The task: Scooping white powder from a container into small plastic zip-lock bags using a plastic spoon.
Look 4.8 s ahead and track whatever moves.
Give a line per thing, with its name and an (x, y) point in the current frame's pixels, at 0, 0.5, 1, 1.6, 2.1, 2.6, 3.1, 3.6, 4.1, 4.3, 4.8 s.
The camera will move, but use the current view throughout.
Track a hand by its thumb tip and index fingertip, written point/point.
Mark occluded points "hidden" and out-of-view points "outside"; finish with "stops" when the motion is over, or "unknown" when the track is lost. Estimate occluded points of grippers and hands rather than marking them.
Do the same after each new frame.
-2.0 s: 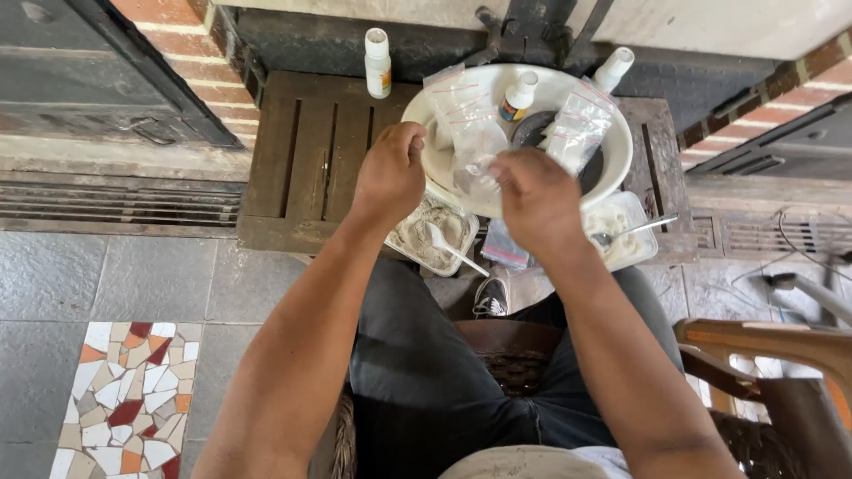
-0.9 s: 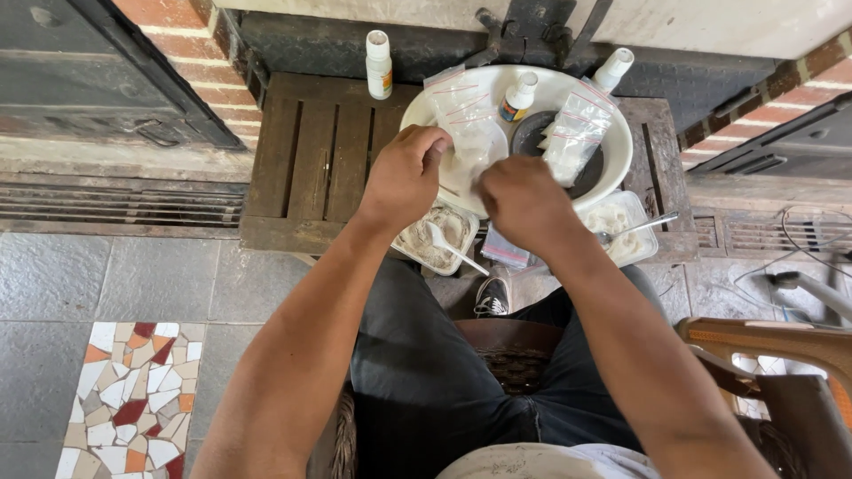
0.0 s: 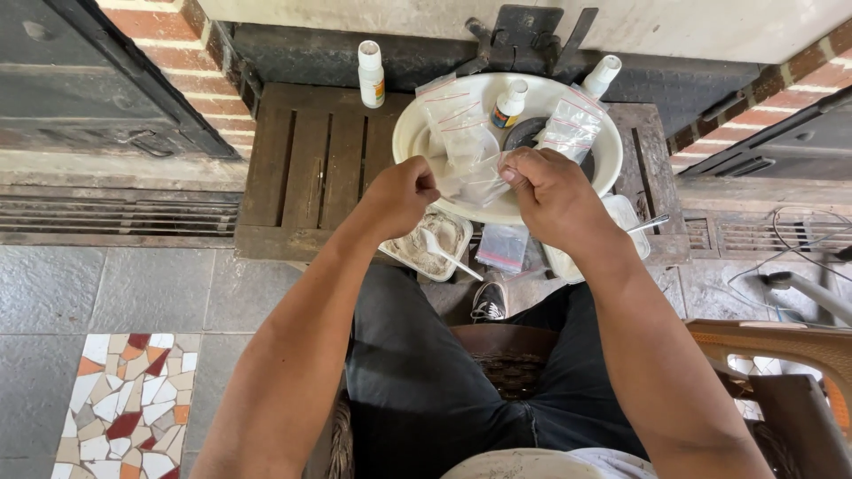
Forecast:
small clear zip-lock bag: (479, 184) (459, 182) (468, 194) (450, 184) (435, 172) (436, 173) (436, 174) stops
white plastic spoon: (450, 257) (450, 257) (450, 257) (450, 257) (450, 257) (447, 245) (442, 246) (457, 239) stops
left hand: (433, 195)/(433, 195) (420, 174)/(434, 167) (479, 227)/(471, 160) (470, 210)/(460, 177) (441, 190)/(429, 152) (447, 192)/(429, 154) (447, 195)/(429, 155) (446, 197)/(428, 158) (436, 195)/(420, 157) (440, 196)/(420, 159) (439, 203)/(422, 163)
right hand: (505, 164)/(506, 178) (487, 181)/(490, 184) (467, 178)/(465, 179) (466, 191)/(462, 189) (462, 272)/(461, 243) (450, 249)/(449, 237) (451, 252)/(447, 249) (466, 248)/(462, 244) stops

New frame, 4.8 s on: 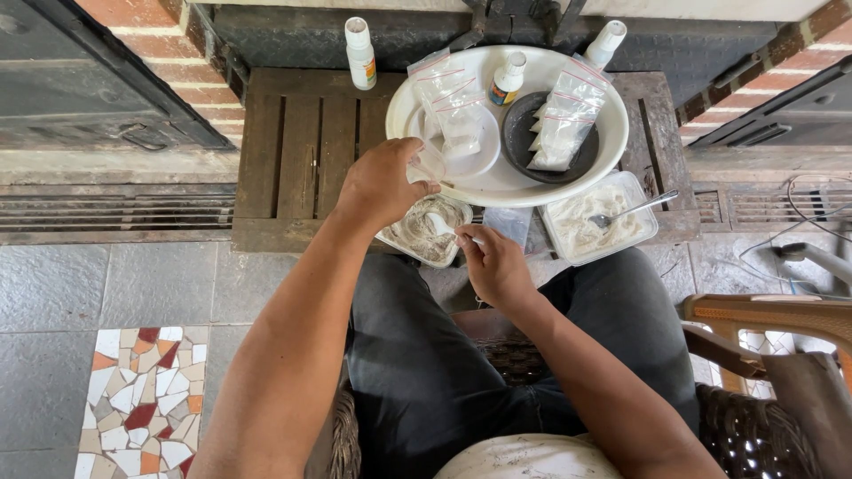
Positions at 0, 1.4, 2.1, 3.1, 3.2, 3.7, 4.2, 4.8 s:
small clear zip-lock bag: (426, 162) (439, 179) (425, 154) (416, 137) stops
white plastic spoon: (454, 232) (466, 205) (449, 240) (440, 217) (431, 213) (420, 225) (426, 235) (433, 235)
left hand: (435, 188)/(416, 146) (439, 201)/(437, 157) (428, 175)/(411, 138) (418, 156)/(396, 118) (418, 156)/(395, 117) (415, 156)/(393, 116) (417, 156)/(395, 119) (418, 159)/(398, 121)
right hand: (464, 235)/(460, 230) (475, 207)/(461, 202) (459, 250)/(450, 246) (436, 237)/(430, 229) (432, 231)/(424, 226) (422, 233)/(414, 232) (429, 244)/(424, 247) (443, 246)/(440, 245)

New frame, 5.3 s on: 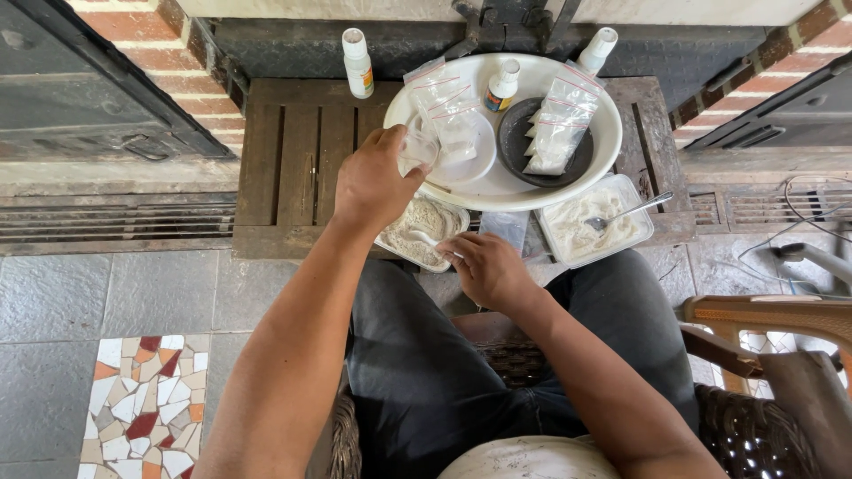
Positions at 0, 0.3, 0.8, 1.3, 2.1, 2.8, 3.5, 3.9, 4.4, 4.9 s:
small clear zip-lock bag: (418, 150) (419, 151) (419, 153) (419, 152) (423, 156) (423, 158) (426, 168) (432, 175) (437, 177) (422, 160)
white plastic spoon: (434, 243) (435, 243) (441, 239) (455, 229) (454, 234) (462, 227) (498, 184) (499, 174) (472, 197) (446, 228)
left hand: (420, 170)/(401, 133) (420, 171)/(403, 135) (419, 170)/(402, 134) (417, 173)/(401, 135) (421, 175)/(407, 139) (422, 177)/(407, 140) (426, 188)/(421, 149) (429, 195)/(430, 152) (435, 196)/(435, 155) (413, 182)/(410, 146)
right hand: (442, 251)/(441, 252) (447, 250)/(444, 252) (450, 247)/(447, 246) (465, 236)/(460, 232) (469, 230)/(459, 227) (483, 225)/(470, 226) (541, 174)/(522, 180) (544, 164)/(524, 169) (478, 193)/(464, 194) (463, 229)/(456, 224)

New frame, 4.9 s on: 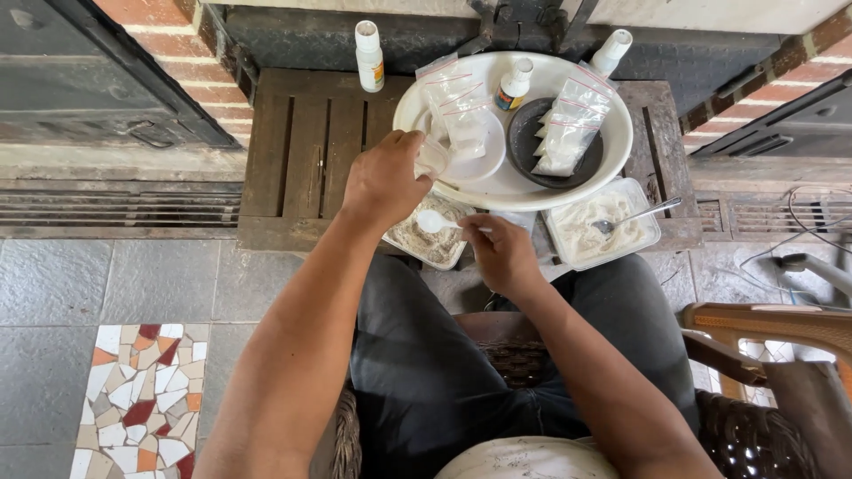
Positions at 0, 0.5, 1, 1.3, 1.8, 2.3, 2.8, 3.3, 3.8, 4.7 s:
small clear zip-lock bag: (431, 156) (434, 158) (434, 157) (434, 158) (436, 162) (442, 167) (429, 150) (438, 149) (443, 156) (478, 160)
white plastic spoon: (453, 225) (460, 224) (457, 222) (465, 219) (514, 179) (478, 186) (448, 241) stops
left hand: (421, 178)/(420, 142) (424, 179)/(421, 141) (423, 179)/(421, 143) (424, 180)/(421, 146) (430, 186)/(427, 147) (441, 188)/(439, 147) (427, 174)/(417, 137) (438, 169)/(424, 127) (462, 173)/(441, 130) (433, 156)/(452, 148)
right hand: (469, 227)/(463, 221) (472, 227)/(467, 221) (472, 226)/(465, 223) (490, 215)/(475, 219) (559, 174)/(541, 176) (485, 187)/(474, 185) (466, 246)/(456, 244) (454, 188)/(453, 151) (457, 155)/(453, 152) (512, 139)/(509, 149)

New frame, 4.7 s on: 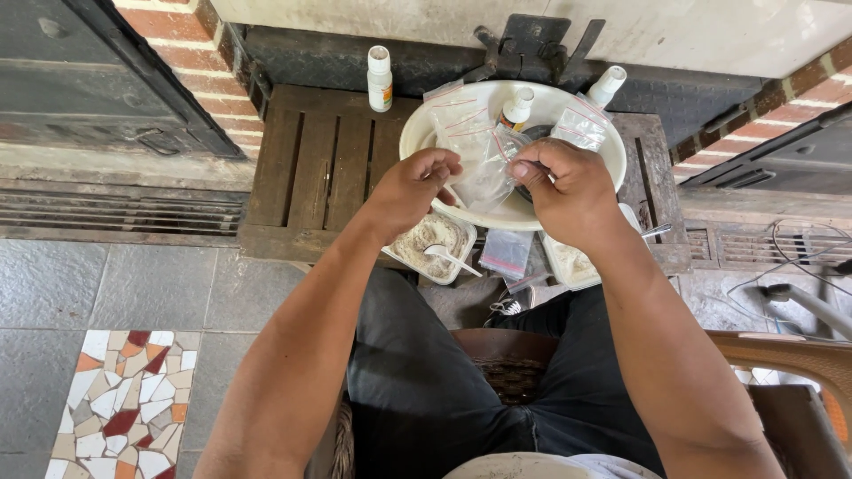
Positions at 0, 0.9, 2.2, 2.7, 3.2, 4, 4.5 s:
small clear zip-lock bag: (485, 178) (507, 161) (463, 184) (446, 168) (445, 165) stops
white plastic spoon: (453, 259) (453, 259) (453, 259) (453, 259) (443, 243) (460, 228) (460, 234)
left hand: (441, 173)/(459, 166) (434, 156)/(449, 165) (472, 213)/(472, 172) (466, 192)/(446, 158) (465, 189)/(435, 147) (449, 181)/(438, 161) (450, 182)/(438, 165)
right hand: (518, 161)/(514, 170) (548, 154)/(543, 160) (461, 188)/(466, 186) (453, 265)/(469, 232) (451, 243)/(445, 237) (471, 235)/(468, 228) (467, 240)/(465, 234)

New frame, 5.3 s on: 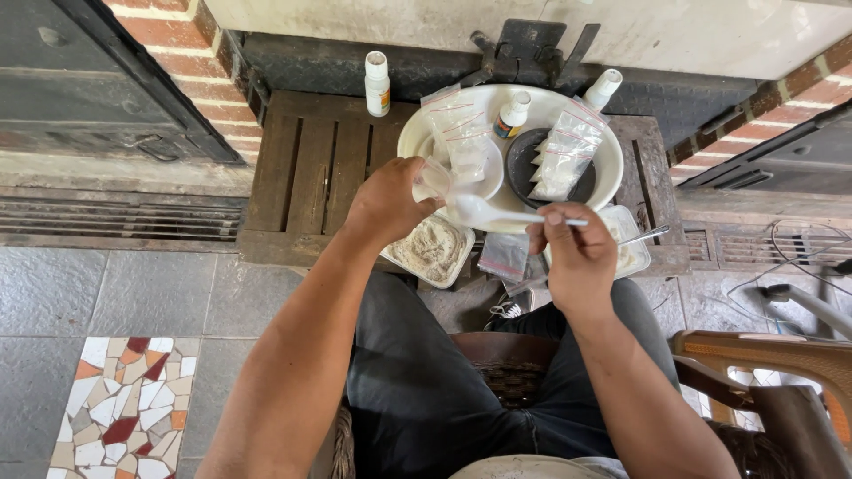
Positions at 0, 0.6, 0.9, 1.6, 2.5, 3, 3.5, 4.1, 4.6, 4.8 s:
white plastic spoon: (513, 216) (504, 202) (440, 239) (443, 251) (463, 243) (472, 239) (507, 196) (497, 204) (440, 235) (447, 240)
left hand: (434, 201)/(421, 170) (435, 199)/(425, 168) (430, 191)/(413, 156) (432, 191)/(416, 156) (434, 194)/(418, 158) (433, 197)/(417, 160) (441, 204)/(429, 168) (439, 203)/(427, 173) (428, 186)/(408, 154) (430, 186)/(411, 152)
right hand: (553, 216)/(541, 216) (536, 215)/(527, 211) (455, 243)/(451, 236) (456, 252)/(453, 247) (474, 250)/(471, 245) (489, 244)/(484, 240) (550, 197)/(536, 198) (525, 217)/(518, 212) (447, 242)/(446, 236) (454, 247)/(455, 242)

